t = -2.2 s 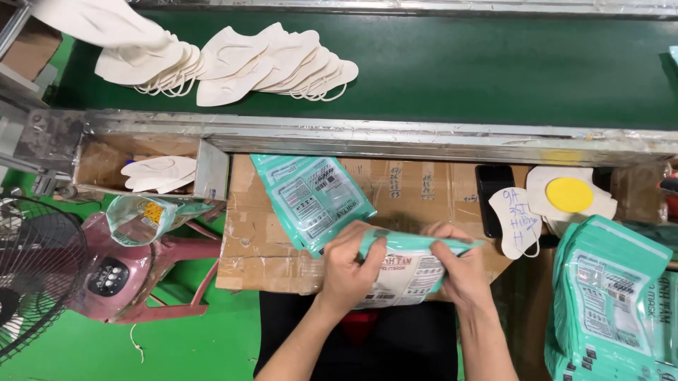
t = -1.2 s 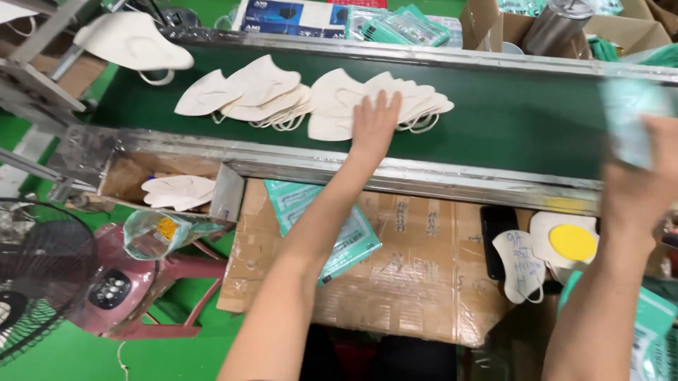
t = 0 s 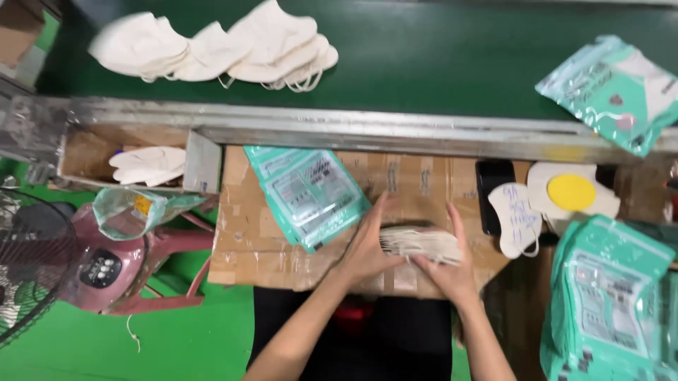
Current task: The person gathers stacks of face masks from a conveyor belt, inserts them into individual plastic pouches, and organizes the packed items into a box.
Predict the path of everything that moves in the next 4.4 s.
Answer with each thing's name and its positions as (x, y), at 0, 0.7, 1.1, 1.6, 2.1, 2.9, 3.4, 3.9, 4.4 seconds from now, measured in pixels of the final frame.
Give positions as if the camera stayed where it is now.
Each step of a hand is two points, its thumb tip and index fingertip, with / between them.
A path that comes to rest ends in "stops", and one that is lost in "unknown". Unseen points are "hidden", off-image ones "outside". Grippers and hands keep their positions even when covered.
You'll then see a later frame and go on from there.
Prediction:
teal plastic pouch: (316, 197) (309, 193) (362, 190) (359, 177) (433, 238) (487, 268) (573, 203) (665, 77) (665, 77)
stack of teal pouches: (606, 296) (606, 296) (606, 296) (606, 296) (606, 296) (606, 296) (606, 296) (613, 309) (401, 265)
stack of white face masks: (421, 244) (362, 228) (384, 230) (388, 214) (414, 231) (480, 276) (564, 205) (668, 79) (668, 79)
left hand: (413, 257)/(389, 189) (341, 220)/(341, 210) (379, 247)/(385, 236) (375, 219)/(370, 210) (423, 243)/(421, 224) (452, 245)/(454, 235) (518, 144)/(500, 128) (573, 297)/(558, 259) (362, 270)/(366, 256)
right hand: (411, 259)/(452, 205) (376, 218)/(379, 203) (391, 228)/(404, 220) (412, 235)/(404, 229) (428, 249)/(439, 230) (471, 246)/(479, 234) (564, 231)/(566, 223) (611, 294)/(619, 292) unknown

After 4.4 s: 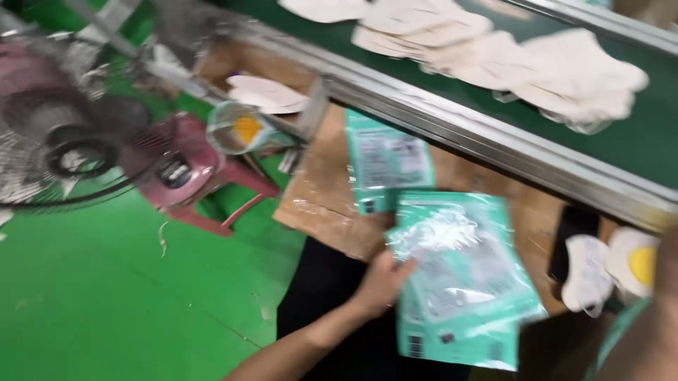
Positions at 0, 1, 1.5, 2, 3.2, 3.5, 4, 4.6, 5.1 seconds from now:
teal plastic pouch: hidden hidden hidden hidden (387, 188) (387, 188) (387, 188) (387, 188) (381, 171)
stack of teal pouches: (388, 161) (391, 168) (454, 206) (381, 184) stops
stack of teal pouches: (461, 275) (334, 216) (369, 203) (379, 193) hidden hidden hidden hidden hidden
stack of white face masks: (583, 76) (583, 76) (583, 76) (583, 76) (537, 275) (519, 264) (498, 263) (501, 254) (409, 226)
left hand: (420, 265)/(425, 255) (305, 216)/(302, 201) (341, 185)/(347, 182) (357, 179)/(355, 170) (485, 289)/(502, 203) (477, 282)/(485, 216) (477, 275)/(488, 224) (450, 258)/(461, 227) (388, 208)/(394, 199)

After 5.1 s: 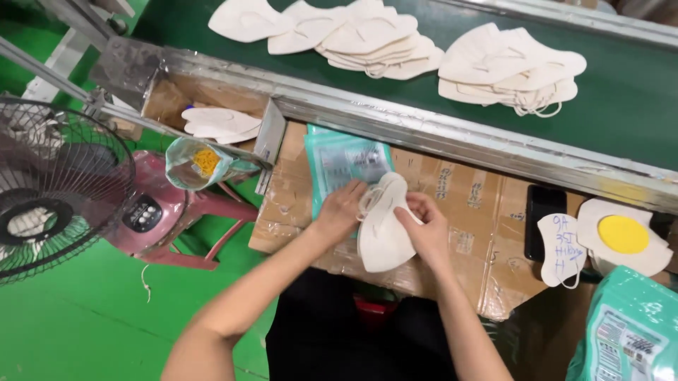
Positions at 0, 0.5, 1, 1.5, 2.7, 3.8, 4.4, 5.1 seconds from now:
teal plastic pouch: (350, 175) (444, 167) (414, 181) (445, 245) outside stops
teal plastic pouch: hidden (353, 188) (353, 188) (353, 188) (353, 188) (353, 188) (359, 191) (380, 170)
stack of white face masks: (386, 224) (441, 236) (448, 215) hidden hidden hidden hidden hidden
stack of white face masks: (509, 69) (509, 69) (509, 69) (509, 69) (505, 70) (465, 239) (394, 238) (421, 223)
left hand: (362, 210)/(367, 199) (412, 237)/(409, 220) (430, 235)/(422, 220) (457, 238)/(459, 226) (534, 93)/(558, 62) (408, 241)/(408, 220) (374, 216)/(377, 209) (409, 226)/(402, 211)
right hand: (404, 212)/(406, 200) (452, 225)/(459, 215) (450, 248)/(442, 237) (482, 261)/(487, 248) (673, 167)/outside (483, 243)/(484, 232) (406, 226)/(405, 219) (443, 241)/(434, 231)

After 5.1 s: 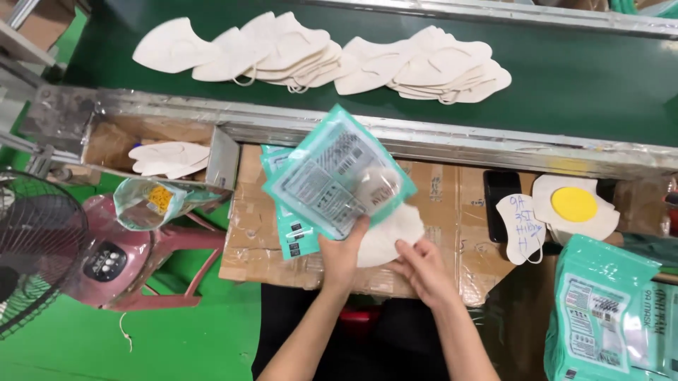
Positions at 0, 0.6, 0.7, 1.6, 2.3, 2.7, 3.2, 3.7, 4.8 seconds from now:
teal plastic pouch: (339, 175) (407, 237) (409, 242) (422, 242) (434, 260) (655, 106) (655, 106) (655, 106) hidden
stack of white face masks: (386, 220) hidden hidden (422, 249) (446, 265) hidden hidden hidden hidden
stack of white face masks: (436, 66) (436, 66) (436, 66) (436, 66) (436, 66) (449, 64) (492, 106) (437, 237) (444, 231)
left hand: (373, 225)/(364, 211) (427, 242)/(432, 223) (435, 247)/(440, 232) (378, 213)/(381, 211) (435, 231)/(435, 223) (388, 72)/(393, 45) (453, 112)/(471, 95) (402, 249)/(402, 206) (371, 240)/(376, 224)
right hand: (407, 235)/(399, 226) (430, 249)/(438, 234) (431, 254)/(435, 239) (475, 228)/(475, 219) (468, 235)/(473, 229) (632, 158)/(658, 145) (526, 221)/(561, 196) (439, 261)/(482, 215) (459, 242)/(459, 232)

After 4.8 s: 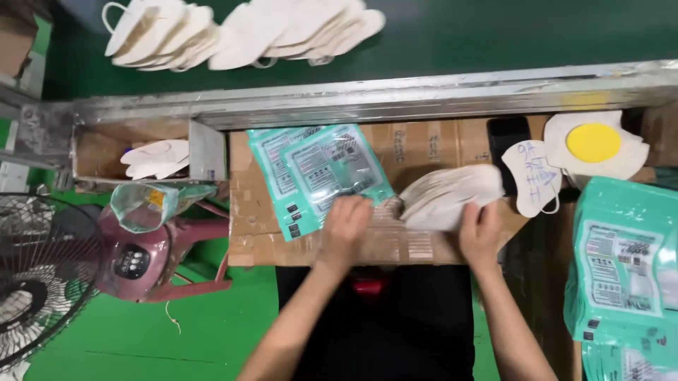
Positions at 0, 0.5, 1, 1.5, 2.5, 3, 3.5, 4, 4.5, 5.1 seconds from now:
teal plastic pouch: (337, 175) (341, 173) (390, 159) (413, 152) (445, 230) (640, 13) outside stops
stack of white face masks: (450, 197) (391, 217) (408, 217) (422, 156) (438, 238) hidden hidden hidden hidden hidden
stack of white face masks: (302, 26) (302, 26) (302, 26) (302, 26) (302, 26) (418, 11) (500, 200) (446, 201) (440, 198) (351, 201)
left hand: (372, 217)/(374, 200) (363, 207)/(365, 199) (388, 200)/(368, 179) (451, 246)/(449, 235) (411, 205)/(411, 199) (446, 66)/outside (454, 203)/(490, 175) (436, 237)/(416, 160) (430, 215)/(409, 168) (320, 197)/(322, 184)
right hand: (468, 207)/(468, 195) (402, 201)/(403, 195) (422, 192)/(437, 176) (442, 195)/(435, 195) (492, 195)/(489, 189) (633, 62)/(668, 54) (485, 199)/(496, 159) (433, 225)/(470, 156) (448, 210)/(465, 167) (362, 185)/(362, 174)

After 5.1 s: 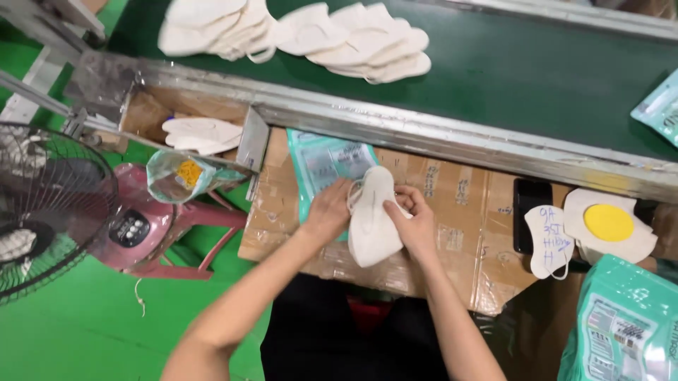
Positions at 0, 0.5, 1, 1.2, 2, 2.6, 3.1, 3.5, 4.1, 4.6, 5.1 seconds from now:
teal plastic pouch: (334, 178) (395, 187) (400, 173) (441, 199) (469, 270) outside stops
teal plastic pouch: hidden (336, 187) (336, 187) (336, 187) (336, 187) (336, 187) (336, 187) (336, 187) (332, 180) (405, 180) (405, 191)
stack of white face masks: (373, 217) (411, 231) (427, 214) (455, 202) (485, 273) hidden hidden hidden hidden hidden hidden
stack of white face masks: (362, 42) (362, 42) (362, 42) (362, 42) (362, 42) (500, 61) (492, 242) (462, 238) (378, 222) (417, 236) (416, 210)
left hand: (350, 206)/(356, 194) (392, 222)/(395, 212) (411, 221)/(403, 212) (445, 261)/(442, 252) (457, 231)/(457, 227) (520, 95)/(542, 60) (469, 270)/(467, 185) (447, 254)/(440, 209) (357, 219)/(360, 210) (393, 237)/(388, 225) (414, 234)/(409, 215)
right hand: (391, 205)/(392, 194) (422, 224)/(433, 217) (450, 233)/(453, 222) (456, 234)/(451, 233) (525, 241)/(525, 234) (664, 167)/outside (485, 262)/(513, 222) (460, 255)/(480, 223) (395, 215)/(393, 207) (430, 222)/(437, 211) (436, 240)/(429, 234)

